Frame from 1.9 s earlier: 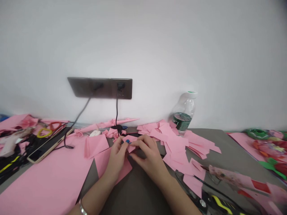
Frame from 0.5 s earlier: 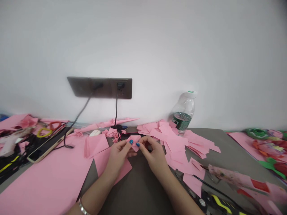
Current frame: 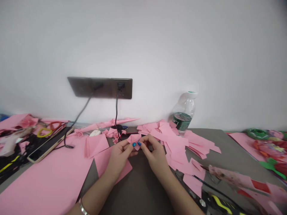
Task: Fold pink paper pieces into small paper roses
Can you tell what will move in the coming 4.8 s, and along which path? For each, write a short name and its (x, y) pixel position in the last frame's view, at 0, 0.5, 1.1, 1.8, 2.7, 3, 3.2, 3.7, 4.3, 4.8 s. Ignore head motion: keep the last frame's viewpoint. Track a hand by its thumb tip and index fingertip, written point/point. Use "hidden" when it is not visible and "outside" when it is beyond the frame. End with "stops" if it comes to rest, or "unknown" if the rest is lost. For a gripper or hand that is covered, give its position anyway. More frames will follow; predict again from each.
left hand: (137, 143)/(138, 147) (136, 142)/(139, 144) (134, 141)/(136, 145) (131, 139)/(130, 146) (134, 139)/(134, 143) (136, 142)/(135, 146) (136, 142)/(136, 145) (139, 144)/(138, 146) (139, 144)/(139, 146) (137, 143)/(136, 142)
right hand: (140, 142)/(139, 145) (142, 141)/(141, 145) (138, 144)/(137, 145) (137, 145)/(134, 148) (137, 146)/(135, 148) (140, 144)/(139, 148) (141, 143)/(140, 147) (141, 143)/(140, 147) (140, 141)/(142, 139) (139, 140)/(141, 144)

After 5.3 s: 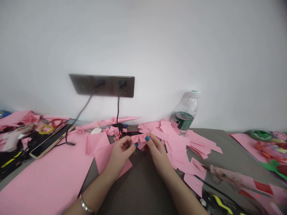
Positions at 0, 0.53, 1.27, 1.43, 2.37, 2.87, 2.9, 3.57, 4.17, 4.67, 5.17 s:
small folded pink paper: (140, 141) (138, 143) (138, 142) stops
left hand: (139, 143)/(137, 146) (139, 141)/(136, 147) (135, 138)/(136, 144) (136, 140)/(136, 143) (140, 142)/(134, 147) (139, 144)/(135, 148) (140, 144)/(135, 148) (141, 143)/(138, 144) (138, 144)/(136, 135) (135, 141)/(136, 135) (135, 139)/(134, 134)
right hand: (143, 137)/(143, 145) (141, 139)/(144, 145) (141, 139)/(143, 145) (141, 139)/(144, 146) (142, 140)/(143, 144) (140, 141)/(139, 146) (140, 141)/(139, 146) (141, 140)/(139, 141) (143, 142)/(138, 145) (142, 145)/(137, 148) (139, 140)/(141, 140)

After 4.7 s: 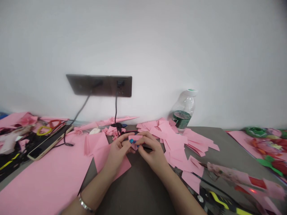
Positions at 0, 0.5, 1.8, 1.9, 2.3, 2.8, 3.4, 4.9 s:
left hand: (134, 140)/(134, 134) (134, 139)/(132, 133) (131, 135)/(134, 137) (132, 136)/(132, 138) (137, 140)/(136, 142) (141, 144)/(141, 138) (133, 137)/(135, 135) (130, 139)/(132, 134)
right hand: (140, 145)/(136, 147) (137, 140)/(139, 139) (140, 141)/(136, 144) (139, 142)/(136, 144) (141, 142)/(140, 145) (139, 139)/(141, 140) stops

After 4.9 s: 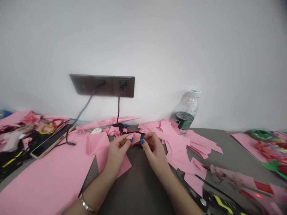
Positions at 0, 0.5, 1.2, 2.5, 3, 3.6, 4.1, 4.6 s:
small folded pink paper: (135, 137) (139, 142) (137, 144) (135, 147) (132, 148) (132, 145) (134, 144) (136, 145)
left hand: (132, 139)/(133, 134) (139, 144)/(141, 137) (138, 142)/(141, 138) (136, 140)/(133, 147) (131, 140)/(131, 146) (133, 138)/(133, 142) (135, 142)/(133, 143) (137, 143)/(136, 142)
right hand: (141, 139)/(143, 142) (141, 141)/(140, 144) (140, 141)/(142, 145) (141, 142)/(136, 143) (137, 145)/(132, 146) (138, 144)/(131, 143) (139, 144)/(134, 140) (137, 144)/(139, 146)

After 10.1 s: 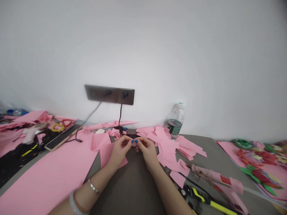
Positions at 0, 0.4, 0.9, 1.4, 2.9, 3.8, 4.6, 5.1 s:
small folded pink paper: (134, 143) (135, 143) (136, 145) (140, 157) stops
left hand: (134, 140)/(134, 142) (134, 140)/(134, 142) (135, 142)/(135, 144) (140, 153)/(138, 156) (137, 157)/(138, 160) (141, 166)/(137, 161) (141, 165)/(142, 151) (144, 168)/(141, 155)
right hand: (135, 139)/(135, 141) (136, 140)/(136, 141) (138, 141)/(137, 144) (143, 155)/(142, 158) (143, 155)/(143, 159) (144, 154)/(142, 150) (145, 154)/(143, 149) (144, 155)/(144, 154)

